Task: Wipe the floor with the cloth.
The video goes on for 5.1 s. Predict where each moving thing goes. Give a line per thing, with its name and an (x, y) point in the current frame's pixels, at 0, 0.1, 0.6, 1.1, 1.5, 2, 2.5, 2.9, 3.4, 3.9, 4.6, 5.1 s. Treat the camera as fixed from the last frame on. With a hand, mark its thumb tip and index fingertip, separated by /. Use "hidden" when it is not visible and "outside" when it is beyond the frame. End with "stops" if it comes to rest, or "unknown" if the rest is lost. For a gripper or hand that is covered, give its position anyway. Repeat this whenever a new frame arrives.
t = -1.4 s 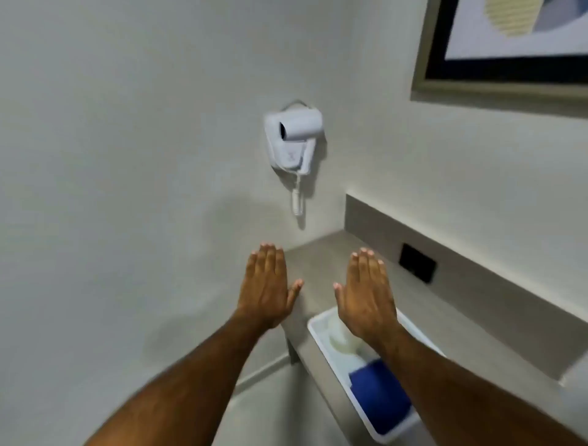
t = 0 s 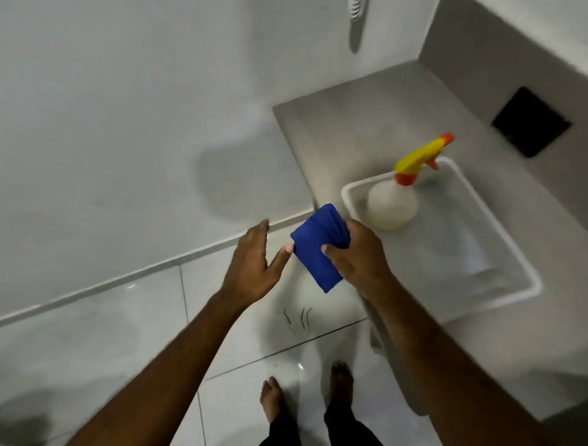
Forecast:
blue folded cloth: (321, 246) (298, 257) (298, 311) (303, 315) (281, 310) (286, 334) (301, 334) (292, 322) (288, 328) (265, 304) (325, 300) (316, 303)
left hand: (289, 247)/(268, 223) (260, 266)/(241, 247) (285, 334)/(268, 307) (282, 344)/(262, 314) (280, 345)/(259, 316) (280, 346)/(259, 315) (281, 346)/(259, 316) (280, 346)/(259, 315) (281, 346)/(259, 316) (277, 343)/(255, 315) stops
right hand: (324, 244)/(332, 232) (306, 257)/(313, 250) (303, 312)/(306, 309) (308, 316)/(317, 302) (279, 318)/(281, 303) (285, 344)/(276, 331) (304, 341)/(293, 329) (288, 332)/(289, 315) (287, 337)/(280, 323) (265, 311)/(260, 299) (325, 300)/(337, 294) (314, 303)/(325, 295)

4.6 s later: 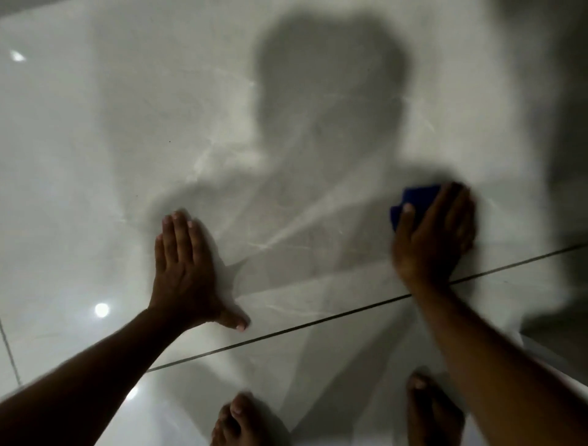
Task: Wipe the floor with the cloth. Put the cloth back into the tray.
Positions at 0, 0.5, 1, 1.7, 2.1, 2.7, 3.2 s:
blue folded cloth: (419, 206) (391, 213) (291, 300) hidden hidden hidden hidden
left hand: (253, 325)/(194, 228) (250, 327)/(189, 225) (233, 336)/(168, 275) unknown
right hand: (410, 205)/(449, 190) (376, 212)/(410, 190) (291, 285)/(309, 283) unknown

